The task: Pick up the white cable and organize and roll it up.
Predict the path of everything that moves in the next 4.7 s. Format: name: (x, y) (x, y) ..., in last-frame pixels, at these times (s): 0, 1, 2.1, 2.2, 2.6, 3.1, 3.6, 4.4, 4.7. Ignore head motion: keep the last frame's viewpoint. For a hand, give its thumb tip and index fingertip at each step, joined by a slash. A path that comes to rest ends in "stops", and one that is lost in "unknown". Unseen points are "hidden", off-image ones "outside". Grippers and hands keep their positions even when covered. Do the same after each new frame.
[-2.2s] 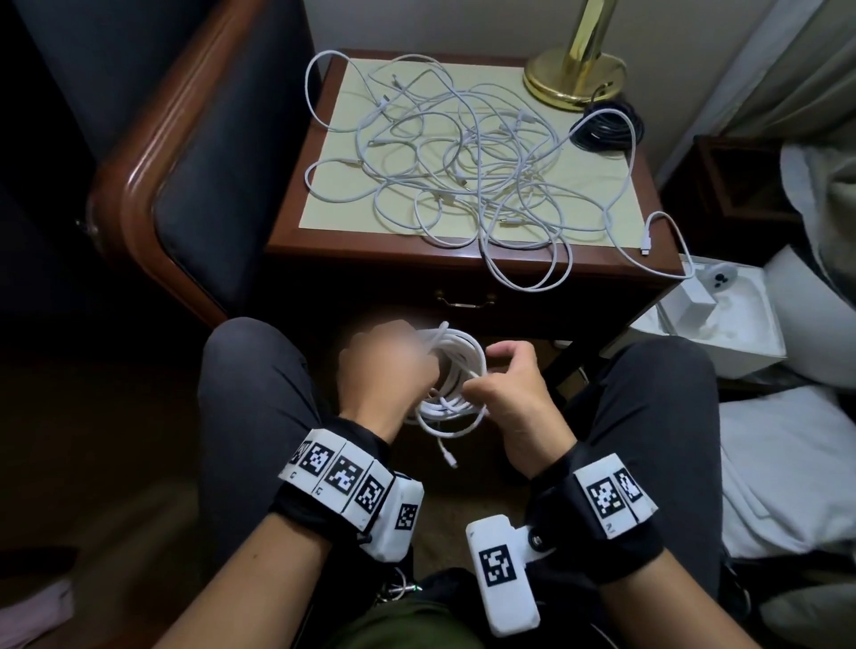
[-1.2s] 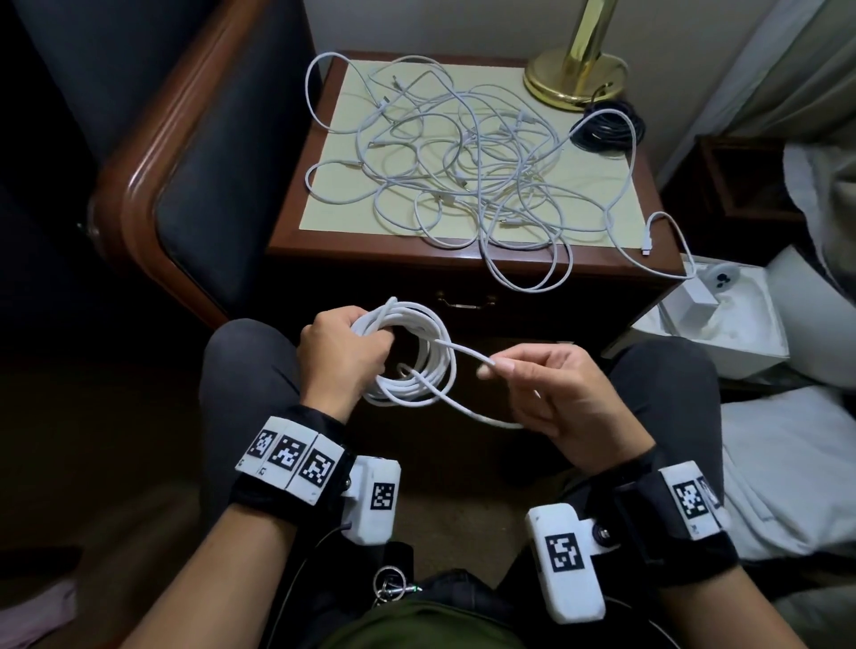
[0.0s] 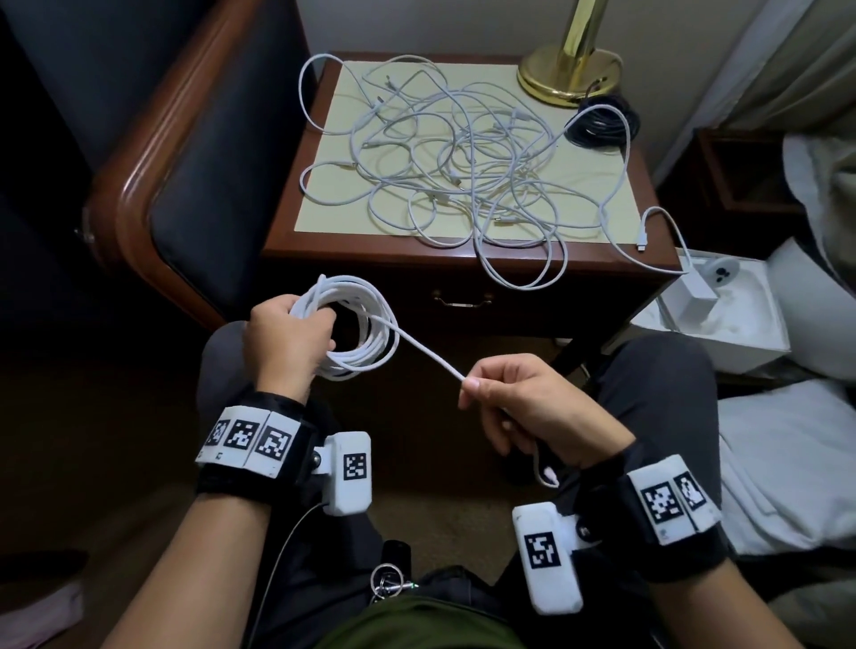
thick white cable coil: (354, 325) (438, 343) (449, 359) (454, 362) (467, 384) (469, 357) (443, 352) (415, 332) (410, 326)
left hand: (326, 313)/(333, 316) (425, 337)/(419, 330) (434, 347)/(442, 345) (440, 351)/(446, 354) (458, 382)/(467, 393) (447, 355)/(436, 351) (420, 349)/(416, 341) (394, 322)/(396, 326) (394, 319)/(402, 325)
right hand: (463, 382)/(466, 408) (481, 360)/(463, 364) (467, 371)/(459, 368) (473, 369)/(470, 363) (478, 349)/(480, 356) (460, 388)/(463, 380) (463, 410)/(444, 388) (468, 374)/(455, 380) (456, 386)/(456, 400)

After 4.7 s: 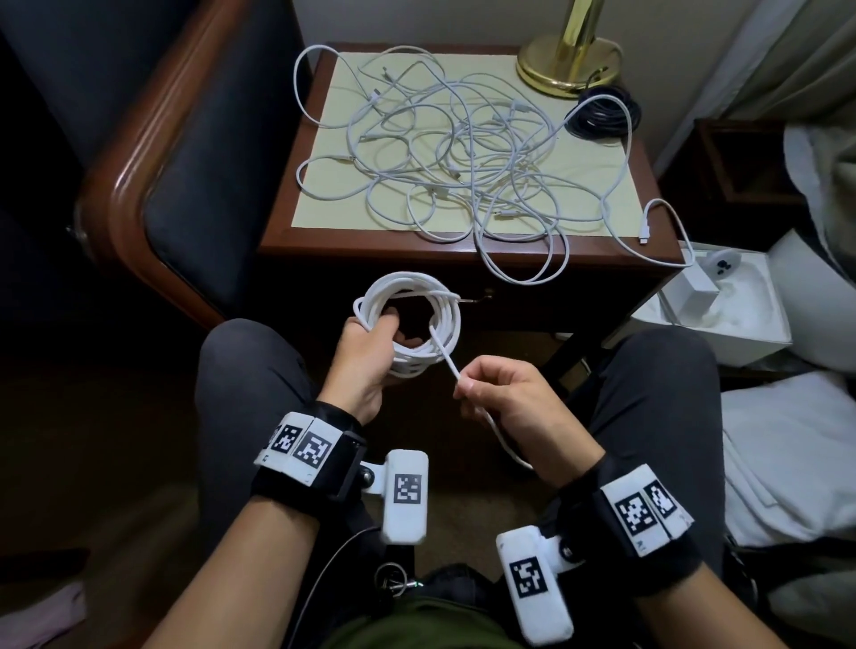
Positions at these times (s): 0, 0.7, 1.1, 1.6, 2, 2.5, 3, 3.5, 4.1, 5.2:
thick white cable coil: (411, 322) (444, 313) (454, 323) (453, 335) (453, 349) (450, 375) (458, 410) (461, 402) (465, 401) (516, 336)
left hand: (394, 315)/(403, 322) (432, 307)/(443, 313) (446, 325)/(459, 336) (451, 309)/(451, 323) (458, 312)/(458, 329) (473, 354)/(466, 356) (481, 381)/(474, 400) (473, 361)/(477, 384) (488, 348)/(486, 377) (520, 266)/(506, 283)
right hand: (458, 383)/(458, 397) (465, 373)/(453, 367) (465, 336)/(457, 344) (461, 354)/(453, 357) (479, 361)/(473, 317) (472, 365)/(483, 393) (492, 356)/(500, 348) (488, 350)/(481, 349) (486, 366)/(468, 367) (546, 328)/(545, 342)

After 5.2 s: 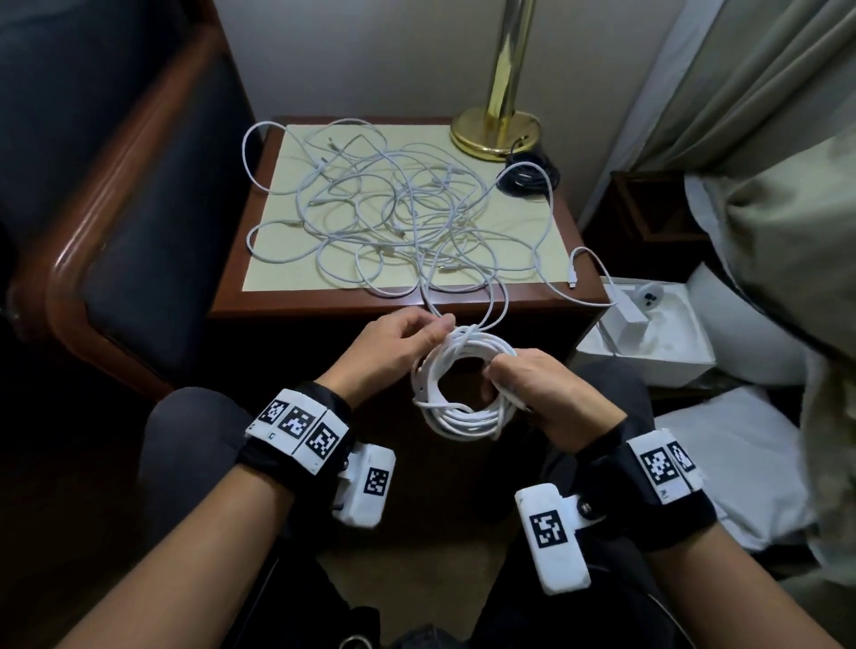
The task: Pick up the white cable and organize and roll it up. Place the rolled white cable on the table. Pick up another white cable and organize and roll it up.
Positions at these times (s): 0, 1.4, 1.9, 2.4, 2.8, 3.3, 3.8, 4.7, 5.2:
thick white cable coil: (464, 384) (548, 204) (536, 222) (540, 198) (537, 209) stops
white USB cable: hidden hidden hidden hidden hidden hidden (404, 60) outside outside
left hand: (457, 322)/(448, 337) (479, 261)/(461, 259) (445, 275)/(456, 273) (386, 232)/(381, 217) (306, 269)/(290, 247) (311, 274)/(299, 266) (307, 268)/(294, 252) (476, 85)/(444, 33) (332, 14)/(344, 69)
right hand: (487, 375)/(487, 390) (566, 201)/(556, 202) (557, 200)/(568, 224) (513, 215)/(512, 214) (450, 206)/(444, 166) (345, 201)/(372, 200) (403, 50)/(398, 67) outside outside

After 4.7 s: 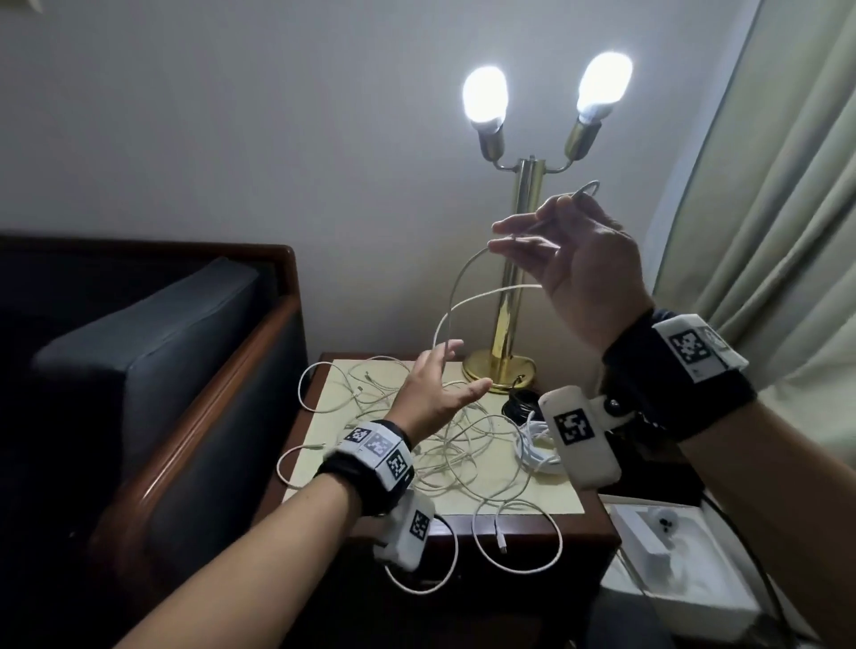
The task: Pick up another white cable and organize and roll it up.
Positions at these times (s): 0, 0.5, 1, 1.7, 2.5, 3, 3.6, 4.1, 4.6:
white USB cable: (515, 254) (484, 322) (431, 324) (444, 355) (427, 411) (353, 589) (410, 553) (412, 588) (370, 555)
left hand: (487, 378)/(464, 342) (393, 330)/(397, 359) (369, 313)/(363, 330) (409, 405)/(399, 429) (343, 416)/(349, 428) (291, 472)/(306, 485) (375, 523)/(404, 543) (387, 548)/(392, 569) (334, 520)/(328, 545)
right hand: (548, 209)/(539, 226) (606, 294)/(593, 296) (553, 408)/(551, 407) (494, 337)/(504, 363) (525, 457)/(543, 452) (412, 579)/(427, 581) (449, 515)/(450, 549) (437, 539)/(439, 588) (446, 581)/(463, 582)

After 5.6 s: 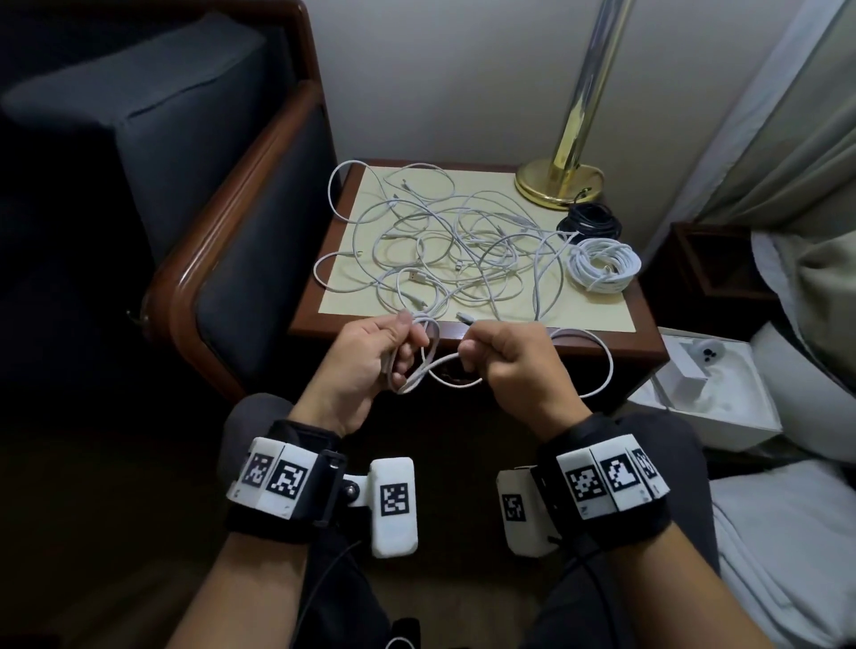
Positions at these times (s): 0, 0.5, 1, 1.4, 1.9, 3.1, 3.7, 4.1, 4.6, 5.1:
white USB cable: (416, 356) (438, 376) (440, 385) (454, 387) (471, 389) (379, 368) (438, 391) (409, 349) (345, 301) (354, 307)
left hand: (410, 311)/(422, 343) (448, 335)/(457, 369) (446, 342)/(453, 379) (434, 332)/(424, 365) (460, 341)/(473, 383) (339, 298)/(357, 324) (440, 338)/(454, 376) (374, 308)/(375, 339) (279, 279)/(281, 304) (311, 295)/(320, 313)
right hand: (464, 344)/(471, 366) (463, 344)/(472, 362) (450, 344)/(464, 356) (471, 363)/(469, 390) (488, 356)/(484, 376) (438, 409)/(447, 424) (465, 344)/(470, 367) (484, 363)/(507, 378) (536, 327)/(527, 350) (563, 267)/(538, 288)

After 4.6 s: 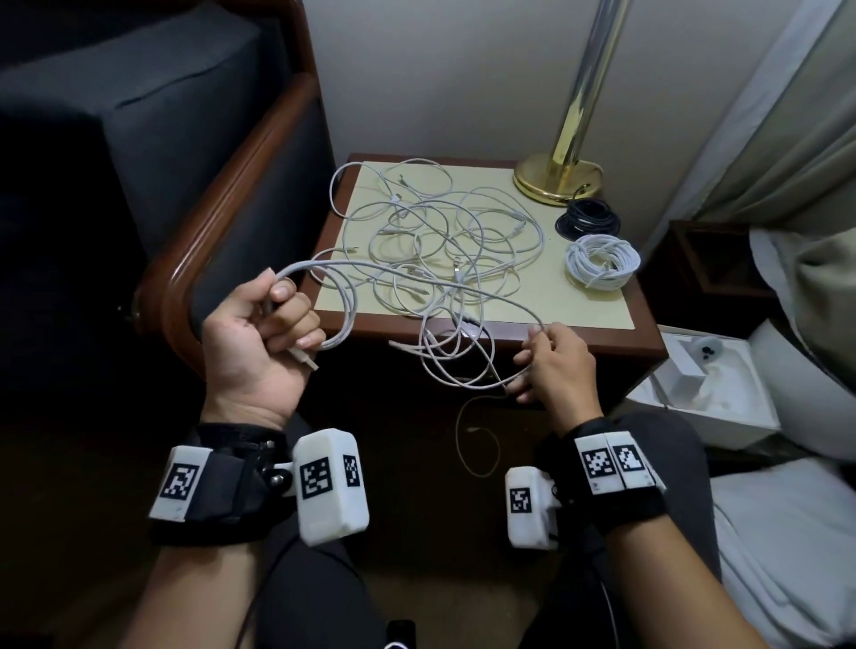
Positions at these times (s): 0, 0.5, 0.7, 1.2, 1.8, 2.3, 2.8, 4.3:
white USB cable: (341, 297) (349, 303) (349, 310) (373, 325) (407, 364) (416, 378) (386, 355) (441, 397)
left hand: (273, 274)/(274, 300) (306, 291)/(315, 309) (301, 293)/(308, 312) (330, 300)/(333, 322) (380, 330)/(373, 359) (395, 342)/(386, 370) (349, 320)/(354, 343) (430, 355)/(431, 388)
right hand: (534, 324)/(526, 347) (563, 262)/(537, 284) (523, 299)/(508, 326) (469, 367)/(477, 356) (495, 333)/(504, 332) (500, 346)/(513, 346) (516, 357)/(521, 365) (474, 384)/(485, 387)

